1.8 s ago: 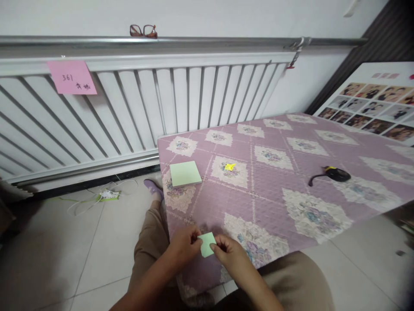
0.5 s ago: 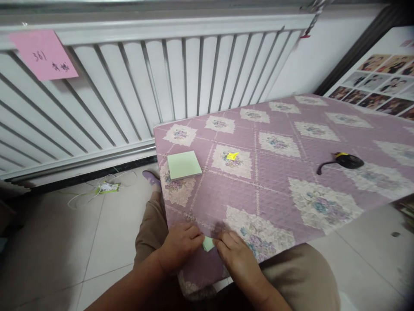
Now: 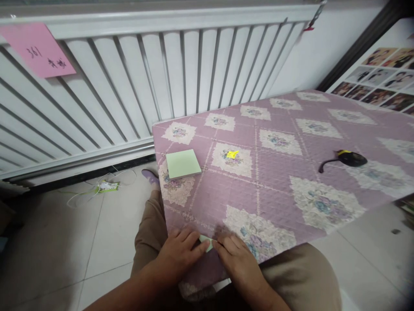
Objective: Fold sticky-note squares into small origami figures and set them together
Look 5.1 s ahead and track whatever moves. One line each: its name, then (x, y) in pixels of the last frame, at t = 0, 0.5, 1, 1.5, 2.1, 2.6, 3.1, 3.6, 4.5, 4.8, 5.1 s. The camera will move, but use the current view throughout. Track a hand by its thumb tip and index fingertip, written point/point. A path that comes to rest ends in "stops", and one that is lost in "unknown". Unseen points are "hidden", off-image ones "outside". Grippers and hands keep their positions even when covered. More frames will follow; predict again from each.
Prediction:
left hand: (199, 252)/(207, 241) (199, 257)/(206, 243) (197, 258)/(204, 242) (194, 235)/(199, 233) (194, 231)/(196, 234) (195, 229)/(195, 233) (198, 244)/(204, 236) (198, 245)/(203, 236) (195, 242)/(203, 229) (195, 243)/(203, 231) (203, 238)/(205, 232)
right hand: (217, 247)/(212, 243) (212, 253)/(205, 244) (205, 260)/(205, 243) (210, 256)/(206, 242) (210, 253)/(205, 241) (209, 252)/(205, 239) (209, 253)/(205, 239) (210, 251)/(205, 239) (205, 257)/(203, 241) (200, 269)/(202, 242) (205, 267)/(207, 244)

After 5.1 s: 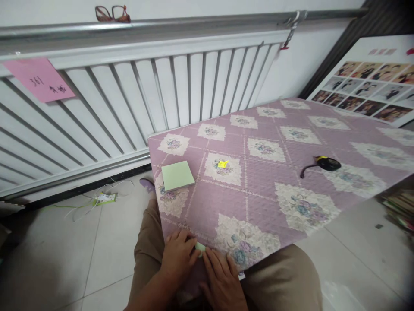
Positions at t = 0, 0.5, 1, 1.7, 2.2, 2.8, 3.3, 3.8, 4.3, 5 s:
small green paper being folded: (200, 248) (201, 248) (198, 252) (205, 264) (209, 268) (210, 265) (209, 264) (215, 264) (217, 258) (216, 251)
left hand: (196, 248)/(198, 241) (195, 249)/(197, 238) (195, 251)/(198, 251) (203, 261)/(200, 260) (205, 269)/(204, 259) (207, 268)/(208, 239) (204, 267)/(210, 239) (215, 275)/(210, 274) (218, 256)/(210, 245) (216, 257)/(214, 263)
right hand: (199, 275)/(200, 253) (208, 252)/(205, 246) (206, 254)/(204, 256) (206, 255)/(208, 261) (207, 259)/(213, 262) (209, 257)/(214, 264) (212, 270)/(206, 278) (220, 270)/(220, 278) (217, 253)/(223, 253) (217, 251)/(219, 254)

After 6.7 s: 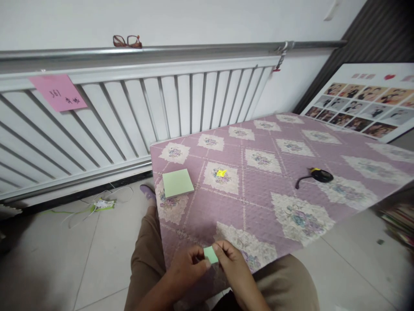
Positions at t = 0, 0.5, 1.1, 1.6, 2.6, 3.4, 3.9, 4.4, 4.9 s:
small green paper being folded: (211, 255) (207, 259) (204, 260) (204, 260) (204, 260) (204, 258) stops
left hand: (206, 260)/(206, 261) (202, 254)/(205, 255) (198, 254)/(203, 254) (201, 254)/(202, 256) (200, 252)/(200, 258) (199, 257)/(197, 263) (199, 262)/(197, 266) (199, 262)/(197, 265) (201, 274)/(205, 262)
right hand: (213, 244)/(213, 255) (213, 256)/(209, 257) (211, 258)/(208, 256) (211, 257)/(210, 259) (208, 255)/(208, 259) (207, 258)/(209, 263) (208, 263)/(207, 264) (210, 267)/(206, 263) (210, 269)/(205, 263)

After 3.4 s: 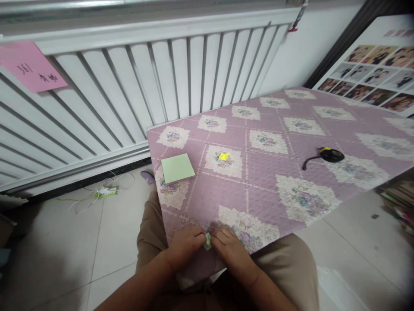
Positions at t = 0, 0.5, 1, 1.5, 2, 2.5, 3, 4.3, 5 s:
left hand: (202, 240)/(201, 244) (202, 244)/(201, 247) (203, 244)/(200, 246) (204, 255)/(209, 244) (203, 263)/(208, 244) (204, 263)/(208, 245) (206, 259)/(209, 245) (202, 233)/(204, 238) (202, 245)/(202, 248)
right hand: (211, 240)/(213, 245) (212, 245)/(211, 246) (214, 249)/(209, 245) (213, 250)/(208, 245) (220, 255)/(210, 243) (213, 256)/(210, 243) (214, 241)/(214, 244) (212, 236)/(209, 240) (215, 245)/(213, 249)

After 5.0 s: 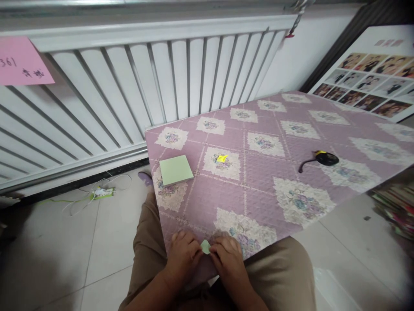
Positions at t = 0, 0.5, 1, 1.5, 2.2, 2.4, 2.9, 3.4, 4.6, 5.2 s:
left hand: (199, 248)/(199, 252) (199, 248)/(199, 254) (198, 245)/(198, 252) (199, 241)/(198, 247) (198, 241)/(198, 243) (198, 241)/(197, 244) (199, 242)/(198, 246) (200, 262)/(204, 245) (199, 252)/(203, 253) (199, 248)/(200, 253)
right hand: (212, 249)/(211, 253) (208, 249)/(206, 251) (211, 246)/(210, 251) (211, 242)/(215, 251) (213, 258)/(207, 246) (206, 267)/(203, 250) (199, 266)/(202, 246) (213, 270)/(205, 250) (213, 254)/(211, 257) (212, 250)/(213, 260)

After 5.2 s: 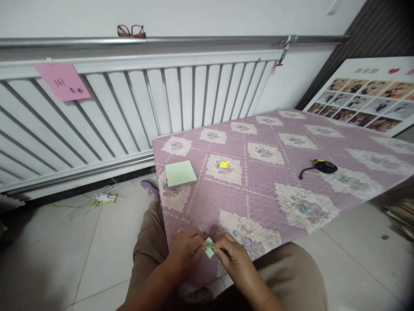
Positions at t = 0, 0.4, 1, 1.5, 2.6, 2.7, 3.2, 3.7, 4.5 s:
small green paper being folded: (210, 247) (213, 241) (210, 239) (213, 240) (208, 239) (208, 239) (207, 238) (216, 234) (219, 233)
left hand: (202, 245)/(204, 250) (202, 238)/(203, 244) (197, 240)/(202, 242) (197, 241)/(203, 241) (199, 240)/(205, 240) (200, 239)/(205, 240) (199, 238)/(205, 240) (200, 240)/(206, 232) (215, 237)/(218, 232)
right hand: (215, 245)/(217, 255) (221, 241)/(221, 247) (222, 242)/(220, 237) (222, 240)/(220, 243) (214, 233)/(212, 236) (214, 233)/(211, 237) (215, 234)/(211, 239) (227, 238)/(221, 231) (227, 237)/(222, 235)

